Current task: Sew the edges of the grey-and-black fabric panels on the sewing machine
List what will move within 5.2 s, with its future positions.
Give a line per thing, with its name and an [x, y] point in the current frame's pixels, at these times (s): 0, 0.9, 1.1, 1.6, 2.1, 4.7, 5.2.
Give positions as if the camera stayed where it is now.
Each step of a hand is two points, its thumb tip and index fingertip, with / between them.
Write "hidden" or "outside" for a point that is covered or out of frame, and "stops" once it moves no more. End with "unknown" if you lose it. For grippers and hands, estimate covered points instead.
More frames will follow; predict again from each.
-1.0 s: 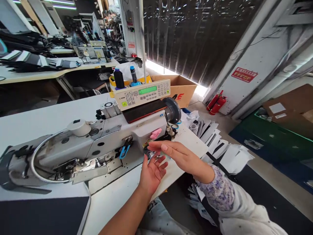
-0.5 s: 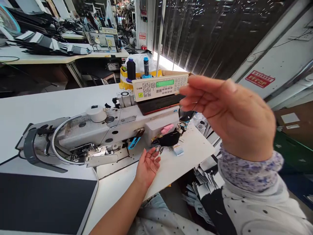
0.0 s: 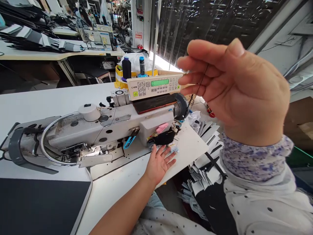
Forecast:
left hand: [156, 145]/[166, 146] [192, 166]/[205, 165] [191, 165]/[202, 166] [191, 165]/[200, 165] [188, 165]/[199, 166] outside outside
right hand: [240, 40]/[196, 46] [234, 197]/[230, 196] [224, 203]/[227, 199] [224, 203]/[229, 199] [224, 203]/[229, 199] [213, 208]/[212, 200] unknown

